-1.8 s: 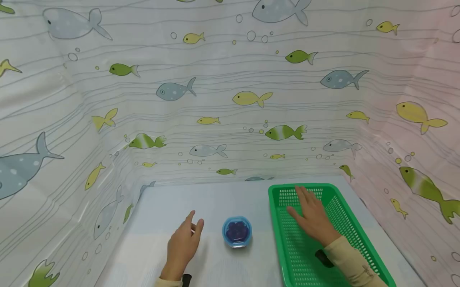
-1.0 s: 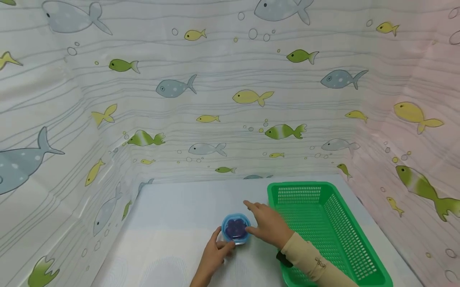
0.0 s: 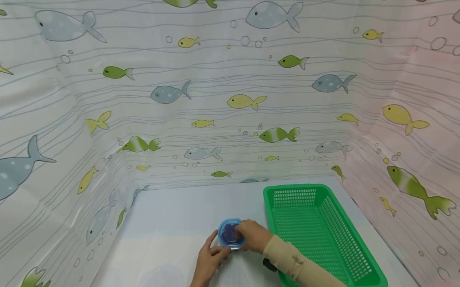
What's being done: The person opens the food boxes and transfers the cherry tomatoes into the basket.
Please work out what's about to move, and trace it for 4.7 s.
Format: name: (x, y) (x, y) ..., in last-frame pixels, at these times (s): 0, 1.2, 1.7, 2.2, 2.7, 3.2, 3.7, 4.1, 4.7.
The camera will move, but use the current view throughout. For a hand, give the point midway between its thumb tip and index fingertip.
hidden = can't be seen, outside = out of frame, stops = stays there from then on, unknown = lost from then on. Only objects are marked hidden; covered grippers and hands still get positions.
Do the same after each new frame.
blue plastic lid: (231, 232) (231, 229) (231, 230) (230, 226) (228, 219) (228, 208) (221, 191) (225, 186) (232, 198)
right hand: (236, 247) (236, 247) (234, 247) (235, 238) (228, 220) (229, 205) (230, 193) (233, 193) (239, 206)

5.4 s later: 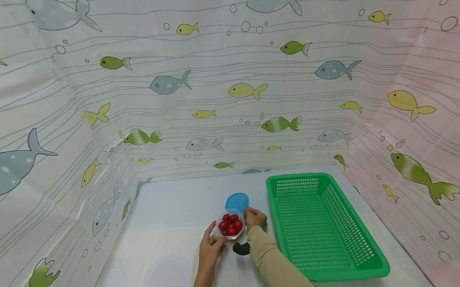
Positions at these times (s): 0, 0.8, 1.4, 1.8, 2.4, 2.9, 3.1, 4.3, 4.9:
red cherry tomato: (223, 226) (223, 226) (223, 226) (223, 226) (223, 226) (223, 226) (223, 226) (222, 221) (221, 216)
right hand: (242, 210) (242, 205) (233, 190) (227, 184) (217, 204) (214, 218) (215, 222) (214, 223) (213, 218)

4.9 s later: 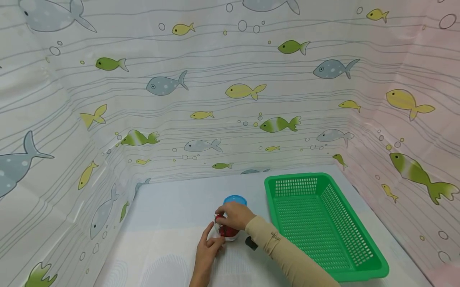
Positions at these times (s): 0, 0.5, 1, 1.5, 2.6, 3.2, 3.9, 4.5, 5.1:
red cherry tomato: (218, 218) (221, 207) (235, 192) (251, 184) (280, 191) (284, 199) stops
right hand: (211, 219) (214, 209) (228, 194) (245, 186) (275, 193) (278, 202) (277, 202) (274, 191) (257, 186)

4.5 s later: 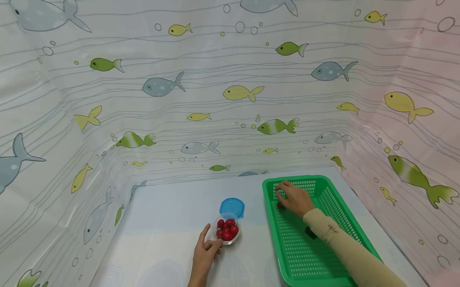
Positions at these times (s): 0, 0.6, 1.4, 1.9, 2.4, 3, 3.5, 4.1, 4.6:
right hand: (272, 194) (254, 189) (229, 208) (219, 226) (219, 240) stops

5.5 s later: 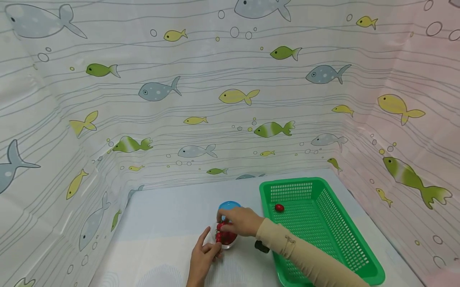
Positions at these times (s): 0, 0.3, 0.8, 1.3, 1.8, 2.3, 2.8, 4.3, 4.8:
red cherry tomato: (224, 224) (226, 222) (236, 215) (249, 207) (262, 202) (276, 199) (284, 200) (288, 210) (288, 212)
right hand: (215, 228) (219, 225) (229, 216) (242, 207) (256, 203) (270, 199) (277, 200) (283, 209) (282, 205)

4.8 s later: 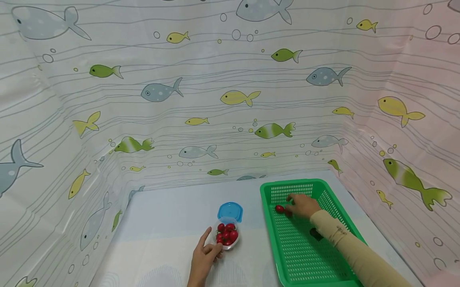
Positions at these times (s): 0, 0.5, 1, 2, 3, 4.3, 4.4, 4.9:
right hand: (283, 206) (271, 196) (252, 195) (225, 222) (225, 239) (224, 243) (224, 242) (224, 236)

